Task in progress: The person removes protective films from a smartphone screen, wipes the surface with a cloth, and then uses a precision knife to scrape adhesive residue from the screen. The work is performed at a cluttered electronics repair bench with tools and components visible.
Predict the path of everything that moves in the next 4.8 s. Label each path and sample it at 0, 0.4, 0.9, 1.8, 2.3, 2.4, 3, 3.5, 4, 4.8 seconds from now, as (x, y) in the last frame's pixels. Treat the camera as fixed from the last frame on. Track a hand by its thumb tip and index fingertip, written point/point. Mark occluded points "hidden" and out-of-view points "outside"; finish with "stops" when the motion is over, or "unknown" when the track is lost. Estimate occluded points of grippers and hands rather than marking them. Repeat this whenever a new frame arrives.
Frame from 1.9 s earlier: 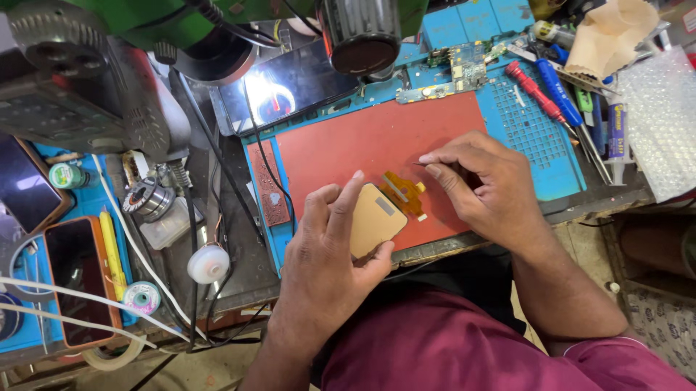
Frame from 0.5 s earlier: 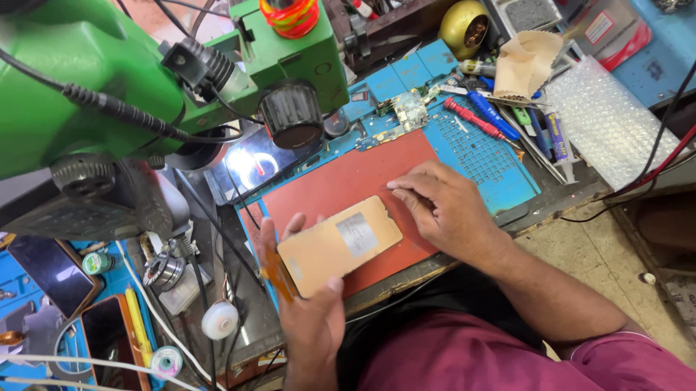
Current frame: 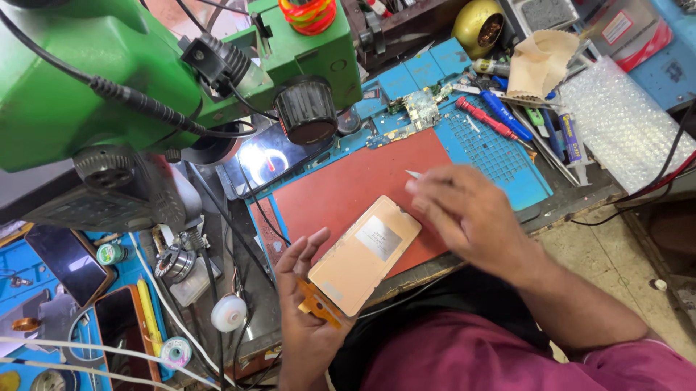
phone display panel with orange flex cable: (364, 256) (377, 277) (359, 314) (346, 311) (346, 312) (340, 307) (306, 286) (261, 282) (241, 288) (203, 304)
silver metal backing sheet: (364, 256) (377, 277) (359, 314) (349, 306) (350, 282) (349, 281) (335, 289) (309, 297) (303, 307) (297, 311)
white reflector sheet: hidden hidden hidden hidden hidden hidden hidden (262, 282) (241, 288) (203, 304)
left hand: (354, 296)/(304, 244) (359, 302)/(344, 251) (336, 290)/(372, 253) (358, 323)/(357, 268) (338, 314)/(348, 261) (330, 317)/(339, 260) (305, 319)/(299, 258) (265, 319)/(248, 260) (223, 318)/(242, 246) (200, 334)/(176, 270)
right hand: (409, 210)/(404, 187) (412, 288)/(381, 210) (389, 316)/(355, 262) (372, 274)/(361, 251) (370, 275)/(357, 271) (369, 283)/(359, 282) (376, 324)/(367, 311) (358, 319)/(343, 310) (364, 319)/(338, 316) (375, 315)/(357, 312)

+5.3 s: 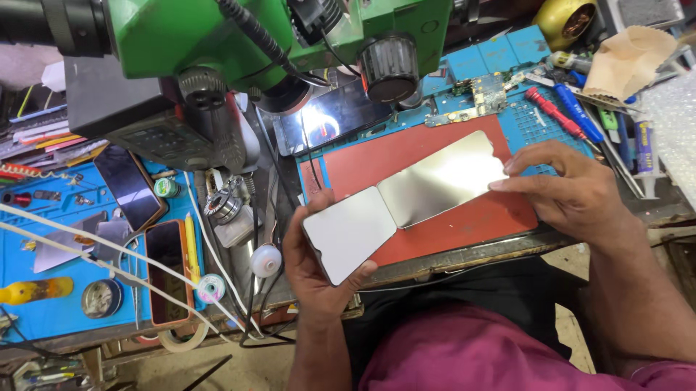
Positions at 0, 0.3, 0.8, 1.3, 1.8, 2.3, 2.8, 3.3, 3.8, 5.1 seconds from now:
phone display panel with orange flex cable: (349, 235) (346, 227) (372, 233) (359, 225) (384, 208) (392, 189) (392, 190) (390, 190) (392, 192) (386, 190)
small scalpel blade: (472, 157) (472, 157) (472, 157) (472, 157) (454, 156) (436, 156) (418, 163) (417, 162) (416, 164) hidden
silver metal backing sheet: (442, 179) (433, 174) (448, 184) (442, 322) (435, 306) (426, 282) (424, 274) (420, 272) (423, 276) hidden
white reflector sheet: (349, 235) (347, 227) (371, 234) (358, 225) (384, 208) (392, 190) (392, 191) (390, 190) (392, 193) (418, 285)
left hand: (372, 267)/(306, 209) (366, 261)/(306, 205) (403, 269)/(350, 203) (316, 231)/(324, 179) (383, 200)/(359, 156) (397, 180)/(359, 135) (399, 184)/(363, 140) (397, 185)/(363, 140) (400, 185)/(363, 140) (382, 184)/(362, 144)
right hand: (522, 183)/(501, 181) (507, 182)/(488, 176) (467, 250)/(464, 233) (482, 158)/(484, 141) (460, 163)/(458, 129) (438, 150)/(431, 139) (426, 151)/(422, 142) (422, 151)/(418, 141) (424, 159)/(418, 148) (469, 304)/(447, 301)

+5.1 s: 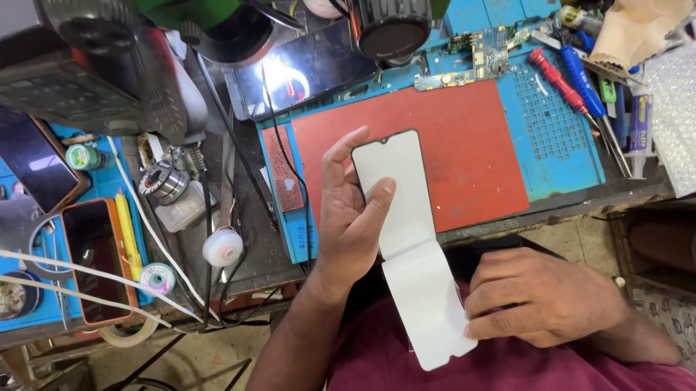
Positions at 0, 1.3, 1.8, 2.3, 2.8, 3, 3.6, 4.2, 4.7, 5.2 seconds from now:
white reflector sheet: (430, 305) (477, 146) stops
left hand: (390, 185)/(365, 131) (395, 182)/(367, 128) (394, 183)/(367, 129) (396, 182)/(368, 128) (397, 183)/(370, 130) (398, 183)/(371, 130) (396, 185)/(369, 132) (397, 185)/(370, 132) (398, 183)/(371, 132) (401, 186)/(384, 138)
right hand: (495, 333)/(469, 330) (449, 152)/(447, 137) (441, 141)/(438, 129) (443, 139)/(441, 127) (443, 142)/(441, 130) (442, 143)/(440, 131) (439, 143)/(438, 131) (439, 143)/(435, 134) (440, 146)/(438, 134) (443, 161)/(442, 141)

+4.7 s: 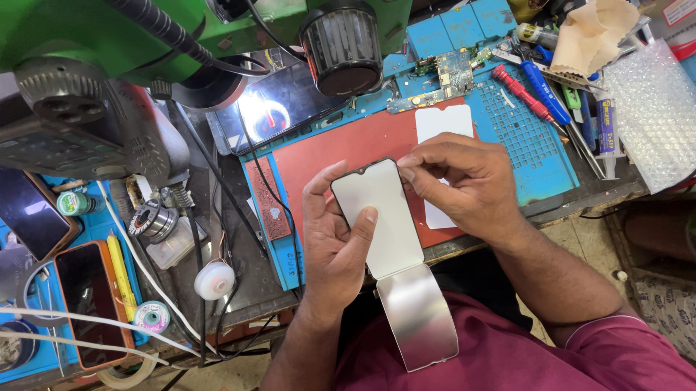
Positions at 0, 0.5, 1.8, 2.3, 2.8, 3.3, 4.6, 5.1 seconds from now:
phone display panel with orange flex cable: (378, 219) (381, 221) (387, 225) (381, 221) (379, 211) (380, 210) (378, 191) (372, 173)
small scalpel blade: (397, 165) (403, 173) hidden (426, 145) stops
silver metal backing sheet: (418, 317) (418, 321) (420, 330) (413, 329) (417, 330) (418, 331) (422, 315) (406, 280)
translucent plastic film: (378, 219) (381, 221) (389, 230) (384, 229) (404, 271) (424, 297) (453, 269) (428, 209)
left hand: (372, 212)/(342, 166) (375, 215)/(354, 171) (365, 213)/(365, 183) (313, 219)/(372, 192) (384, 223)/(370, 175) (384, 222)/(372, 175) (377, 213)/(364, 167) (372, 211)/(347, 153)
right hand: (409, 174)/(405, 163) (413, 188)/(409, 170) (403, 197)/(400, 173) (405, 204)/(413, 192) (431, 287)/(418, 271) (444, 310)/(448, 307) (436, 251)/(440, 238) (410, 225)/(408, 214)

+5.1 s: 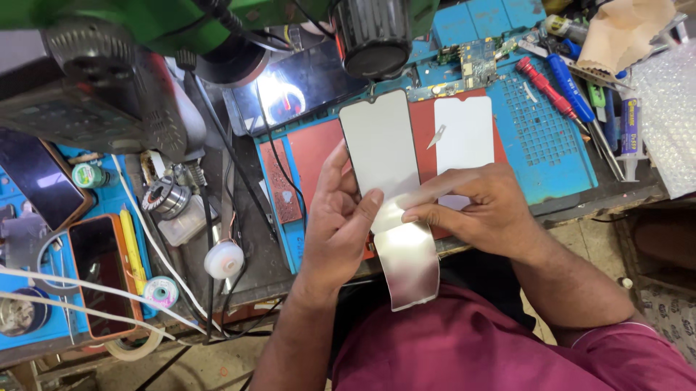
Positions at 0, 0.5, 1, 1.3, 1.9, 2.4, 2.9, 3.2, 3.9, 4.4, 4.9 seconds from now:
phone display panel with orange flex cable: (382, 159) (388, 163) (387, 178) (391, 181) (400, 182) (354, 195) (341, 218) (330, 219) (321, 217) (437, 283) (432, 275)
silver metal backing sheet: (409, 266) (406, 288) (404, 294) (403, 298) (408, 304) (406, 311) (475, 348) (523, 352) (473, 165) (523, 182) (523, 182)
translucent plastic film: (435, 198) (451, 187) (474, 229) (471, 235) (494, 243) (409, 308) (475, 348) (523, 352) (473, 165) (523, 182) (523, 182)
frosted clear plastic sheet: hidden hidden hidden hidden hidden (354, 195) (341, 218) (330, 219) (321, 217) (438, 283) (433, 275)
left hand: (379, 197)/(357, 137) (380, 206)/(387, 173) (365, 219)/(385, 183) (365, 222)/(394, 190) (371, 223)/(402, 188) (342, 249)/(395, 199) (345, 249)/(384, 212) (324, 249)/(376, 217) (305, 262)/(364, 199) (456, 326)/(404, 229) (452, 316)/(401, 224)
right hand: (417, 213)/(415, 201) (414, 233)/(417, 218) (415, 235)/(419, 224) (416, 241)/(421, 231) (421, 238)/(425, 229) (453, 262)/(451, 257) (474, 333)/(467, 332) (514, 332)/(510, 322) (513, 194)/(481, 173) (453, 377)/(453, 211) (459, 367)/(452, 216)

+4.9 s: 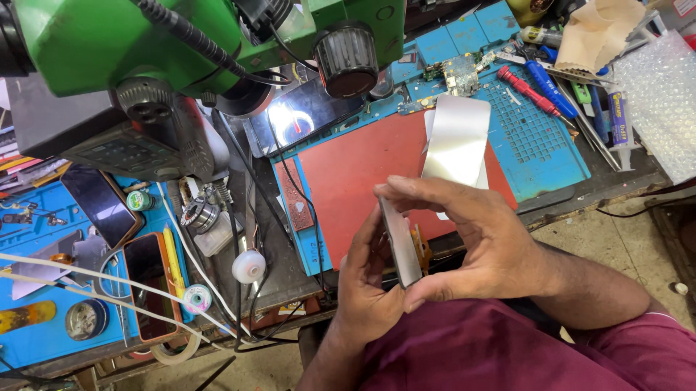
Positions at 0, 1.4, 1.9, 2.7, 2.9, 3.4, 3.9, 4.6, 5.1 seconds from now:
phone display panel with orange flex cable: (399, 239) (341, 235) (332, 225) (362, 279) (363, 288) (358, 292) (347, 291) (331, 265) (329, 246)
frosted clear plastic sheet: (400, 239) (427, 194) (436, 172) (462, 187) (469, 183) (487, 171) (495, 156) (522, 124) (506, 117)
left hand: (426, 280)/(379, 204) (380, 266)/(338, 200) (356, 263)/(335, 191) (419, 285)/(349, 224) (420, 293)/(344, 240) (408, 311)/(353, 232) (394, 322)/(347, 237) (361, 309)/(335, 218) (356, 290)/(332, 205)
right hand: (418, 308)/(398, 180) (426, 248)/(430, 145) (432, 223)/(425, 139) (447, 211)/(450, 153) (443, 196)/(432, 183) (458, 184)/(447, 173) (469, 173)/(458, 162) (489, 141)/(492, 120) (470, 133)/(515, 94)

